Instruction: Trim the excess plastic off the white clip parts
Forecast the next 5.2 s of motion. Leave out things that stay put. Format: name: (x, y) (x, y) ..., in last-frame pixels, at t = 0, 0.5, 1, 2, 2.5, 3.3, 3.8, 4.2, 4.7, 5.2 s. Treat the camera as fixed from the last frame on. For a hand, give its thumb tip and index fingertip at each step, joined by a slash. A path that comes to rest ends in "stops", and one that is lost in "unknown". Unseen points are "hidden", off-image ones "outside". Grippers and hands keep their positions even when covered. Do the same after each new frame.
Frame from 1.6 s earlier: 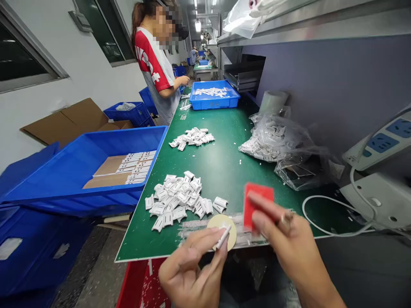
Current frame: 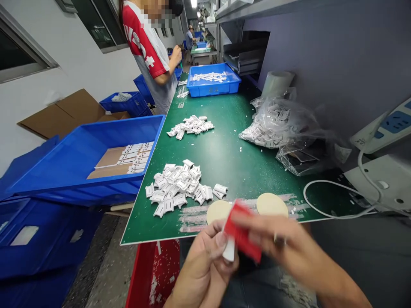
red sanding block: (243, 231) (242, 224) (250, 198) (247, 210) (250, 219) (246, 221) (242, 227) (240, 227) (240, 226) (252, 211)
craft knife with cream handle: (280, 240) (274, 230) (281, 209) (277, 211) (285, 230) (267, 247) (253, 260) (235, 249) (236, 248) (251, 233)
white plastic clip: (229, 248) (228, 238) (221, 241) (230, 254) (236, 262) (219, 234) (212, 232) (214, 235) (214, 235) (218, 240)
left hand: (223, 238)/(224, 232) (219, 246)/(209, 248) (222, 242)/(198, 252) unknown
right hand: (255, 236)/(241, 222) (251, 241)/(234, 225) (245, 204)/(238, 193) (246, 223)/(231, 226) (246, 215)/(239, 204) (262, 227)/(242, 216) (242, 259)/(232, 226) (241, 255)/(226, 231) (242, 254)/(227, 231) (249, 235)/(238, 216)

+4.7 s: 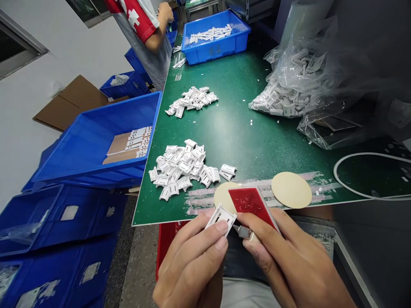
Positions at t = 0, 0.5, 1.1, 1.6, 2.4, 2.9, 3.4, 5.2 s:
red sanding block: (252, 210) (268, 193) (266, 205) (254, 198) (252, 201) (254, 201) (257, 203) hidden
craft knife with cream handle: (248, 234) (267, 218) (308, 255) (276, 223) (260, 248) (259, 246) (260, 248) hidden
white plastic clip: (221, 222) (226, 227) (242, 230) (217, 227) (228, 239) (231, 242) (232, 241) hidden
left hand: (226, 242)/(226, 243) (227, 240)/(231, 250) (242, 230)/(239, 251) (226, 222)/(213, 226) (231, 254)/(229, 252) (232, 259)/(229, 255) (231, 261)/(231, 255) (229, 168)/(239, 161)
right hand: (256, 240)/(237, 217) (264, 220)/(250, 199) (257, 231)/(257, 234) (266, 218)/(256, 232) (234, 265)/(254, 237) (231, 270)/(253, 231) (238, 260)/(262, 244) unknown

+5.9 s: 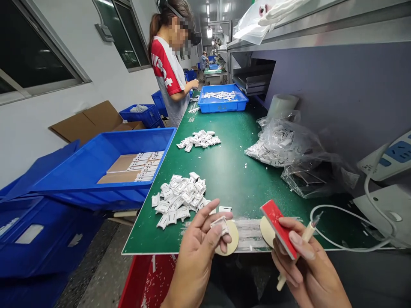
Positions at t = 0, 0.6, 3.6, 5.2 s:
red sanding block: (280, 228) (277, 240) (266, 213) (258, 210)
craft knife with cream handle: (301, 246) (302, 251) (289, 232) (279, 227)
white plastic clip: (220, 226) (219, 225) hidden (226, 251)
left hand: (222, 219)/(218, 204) (222, 227)/(223, 210) unknown
right hand: (286, 228)/(275, 225) (286, 241)/(273, 234) (264, 227)/(261, 210) (250, 230)/(237, 215)

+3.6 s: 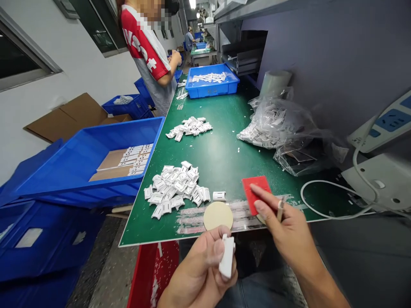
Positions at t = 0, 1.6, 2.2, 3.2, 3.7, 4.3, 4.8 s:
red sanding block: (258, 194) (250, 193) (255, 203) (253, 207) (246, 231) (252, 212) (258, 216)
craft knife with cream handle: (280, 210) (270, 207) (287, 217) (283, 219) (287, 237) (249, 242) (241, 244)
white plastic clip: hidden (222, 233) (211, 237) (213, 244) (216, 244) (208, 237) (208, 230)
right hand: (256, 208)/(253, 192) (241, 212)/(230, 199) (253, 201)/(241, 188) (250, 207)/(241, 207) (252, 230)/(241, 230) (248, 248)/(231, 235) (245, 251)/(229, 229)

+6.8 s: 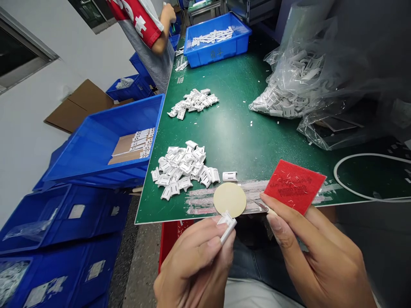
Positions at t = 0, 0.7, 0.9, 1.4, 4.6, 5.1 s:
red sanding block: (293, 187) (265, 194) (264, 197) (267, 199) hidden hidden
craft knife with cream handle: (270, 212) (262, 236) (259, 238) (259, 238) hidden hidden
white plastic clip: (227, 226) (231, 231) (231, 234) (232, 235) hidden hidden
white plastic clip: (229, 176) (229, 176) (229, 176) (229, 176) (234, 173) (237, 195)
left hand: (228, 232)/(220, 243) (234, 243)/(227, 246) (234, 250)/(229, 250) (235, 248)/(230, 250) (226, 177)/(231, 175) (235, 197)/(229, 178)
right hand: (273, 221)/(259, 198) (234, 261)/(257, 226) (229, 258)/(257, 230) (237, 262)/(266, 240) unknown

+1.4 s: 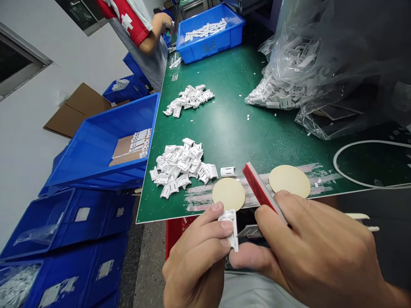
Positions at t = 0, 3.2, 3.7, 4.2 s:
white plastic clip: (228, 172) (231, 168) (233, 189) (236, 202)
left hand: (233, 242)/(228, 245) (224, 173)/(229, 170) (232, 192)/(224, 173) (233, 209)/(204, 196)

